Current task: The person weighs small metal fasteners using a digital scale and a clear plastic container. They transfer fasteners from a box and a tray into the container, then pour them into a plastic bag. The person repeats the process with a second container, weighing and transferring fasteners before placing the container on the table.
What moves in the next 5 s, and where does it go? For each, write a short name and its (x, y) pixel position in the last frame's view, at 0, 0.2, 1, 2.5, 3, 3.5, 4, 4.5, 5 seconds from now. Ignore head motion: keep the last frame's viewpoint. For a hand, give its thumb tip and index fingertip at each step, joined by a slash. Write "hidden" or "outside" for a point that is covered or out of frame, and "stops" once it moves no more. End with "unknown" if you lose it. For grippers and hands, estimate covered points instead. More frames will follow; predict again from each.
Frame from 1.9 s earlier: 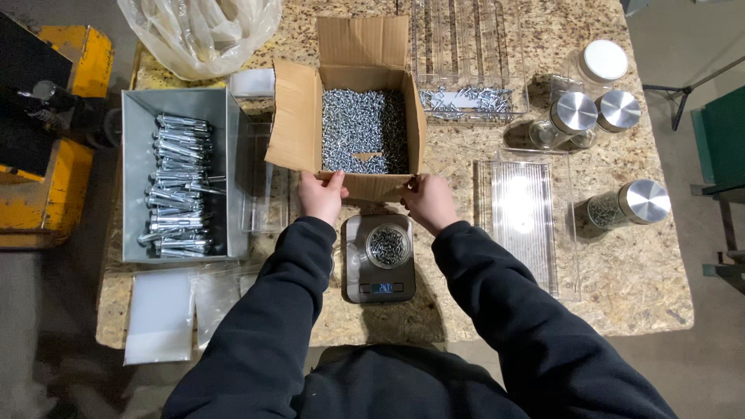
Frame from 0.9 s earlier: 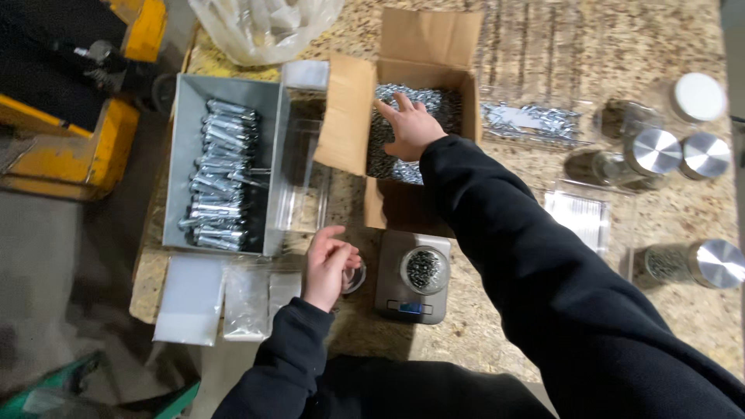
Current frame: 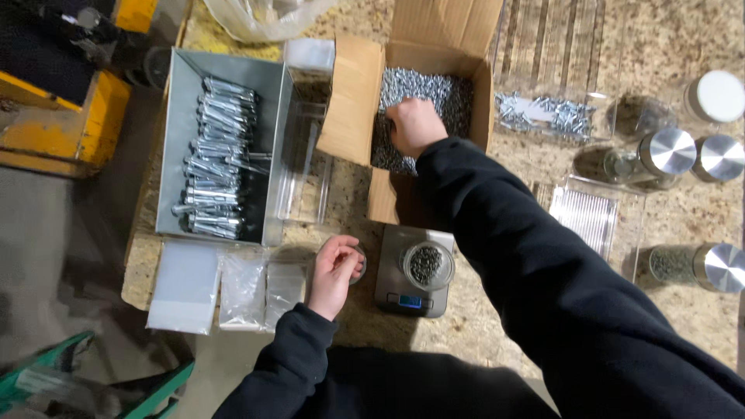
handful of small screws: (395, 123) (407, 119) (444, 240) hidden hidden hidden hidden hidden hidden
handful of small screws: hidden hidden hidden hidden hidden (425, 110) (440, 106) (459, 178) (423, 269)
left hand: (356, 253)/(357, 244) (356, 257)/(359, 249) (391, 274)/(390, 259) (366, 282)/(377, 265) (368, 283)/(375, 264) (369, 284)/(375, 266) (367, 280)/(378, 261) (370, 284)/(378, 270) (370, 285)/(378, 273)
right hand: (398, 131)/(395, 123) (412, 121)/(397, 117) (438, 246)/(432, 236) (423, 138)/(441, 113) (433, 135)/(425, 120) (433, 124)/(429, 123) (437, 112)/(436, 106) (444, 185)/(450, 170) (425, 277)/(421, 274)

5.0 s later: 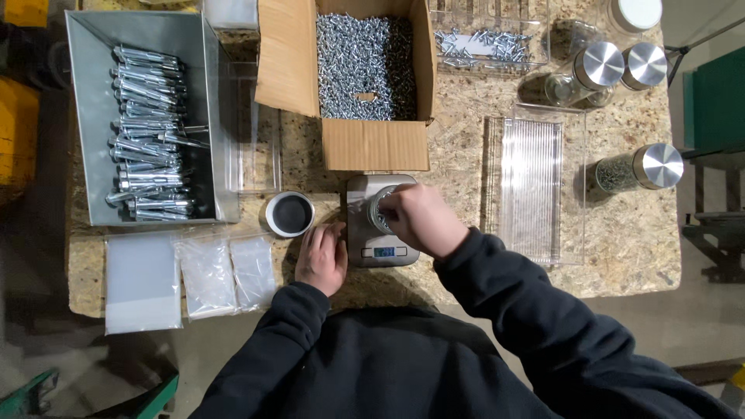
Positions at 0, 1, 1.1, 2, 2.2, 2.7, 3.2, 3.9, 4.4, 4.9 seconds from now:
handful of small screws: hidden hidden hidden (376, 78) (378, 74) (398, 62) (395, 205) hidden hidden hidden
right hand: (391, 221)/(387, 219) (372, 106)/(375, 68) (368, 106)/(377, 72) (380, 79)/(372, 83) (384, 74)/(377, 78) (395, 69)/(389, 68) (392, 214)/(392, 211) (414, 134)/(396, 119) (386, 114)/(383, 82) (389, 111)/(386, 97)

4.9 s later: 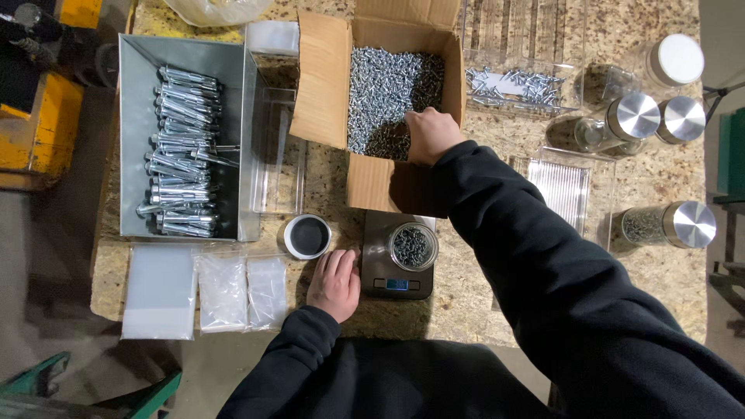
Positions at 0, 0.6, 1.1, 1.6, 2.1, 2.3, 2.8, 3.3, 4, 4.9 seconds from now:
handful of small screws: hidden hidden hidden (402, 145) (410, 131) (415, 118) (430, 148) (411, 248) (410, 253) hidden
right hand: (415, 145)/(413, 131) (397, 161)/(397, 151) (398, 161)/(395, 150) (396, 163)/(396, 152) (408, 142)/(402, 133) (410, 132)/(405, 119) (425, 163)/(421, 158) (408, 260)/(405, 245) (414, 256)/(406, 252) (418, 157)/(413, 148)

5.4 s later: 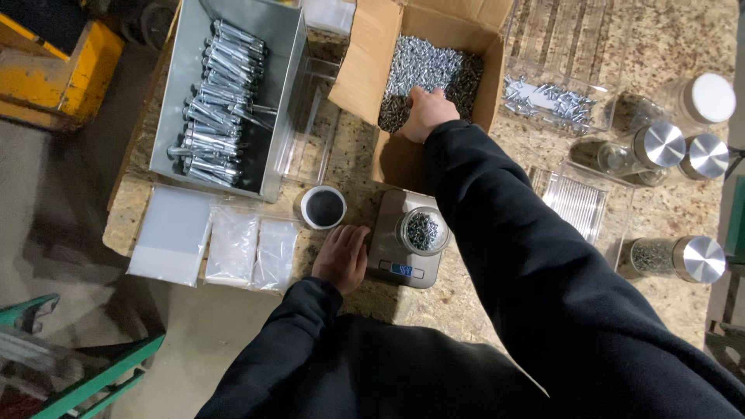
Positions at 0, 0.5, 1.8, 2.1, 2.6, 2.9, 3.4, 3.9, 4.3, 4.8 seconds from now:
handful of small screws: hidden (394, 123) (447, 107) (456, 115) (432, 219) (424, 230) (422, 231) hidden hidden hidden
right hand: (408, 121)/(412, 106) (390, 137)/(390, 126) (436, 111)/(442, 111) (447, 121)/(453, 116) (422, 229)/(425, 217) (426, 233)/(417, 230) (428, 240)/(417, 227) (419, 130)/(413, 112) (389, 119)/(386, 87) (392, 116)/(384, 103)

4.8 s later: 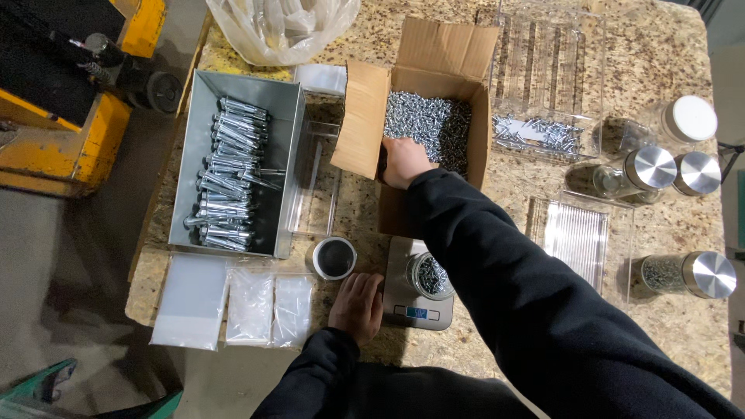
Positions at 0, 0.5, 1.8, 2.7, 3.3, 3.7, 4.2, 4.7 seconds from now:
handful of small screws: hidden (388, 159) (447, 263) (435, 285) hidden hidden hidden hidden
right hand: (396, 167)/(386, 155) (390, 167)/(391, 162) (436, 275)/(436, 263) (443, 292)/(434, 289) (438, 165)/(423, 147) (406, 181)/(390, 161) (398, 188)/(386, 175) (406, 191)/(382, 178)

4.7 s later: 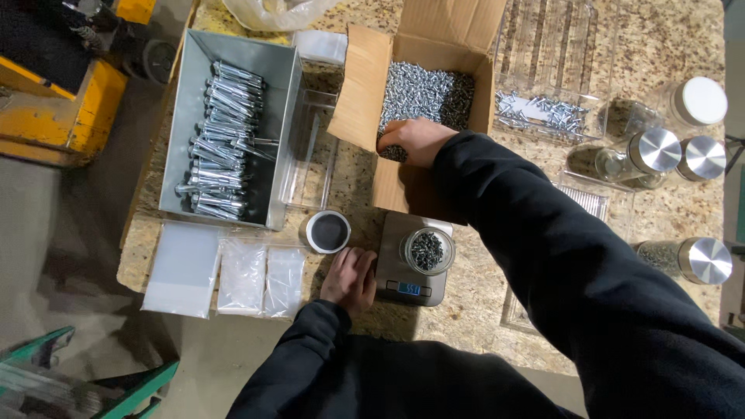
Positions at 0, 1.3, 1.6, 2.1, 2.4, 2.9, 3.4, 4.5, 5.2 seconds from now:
handful of small screws: (390, 149) (442, 135) (441, 211) (422, 255) (424, 257) hidden hidden hidden hidden
handful of small screws: hidden hidden hidden hidden hidden hidden hidden (404, 151) (449, 136)
right hand: (401, 165)/(377, 151) (436, 144)/(430, 138) (434, 225)/(429, 216) (430, 260)/(420, 259) (432, 261)/(418, 253) (400, 157)/(392, 131) (411, 150)/(395, 151) (398, 171)/(397, 162) (440, 141)/(444, 138)

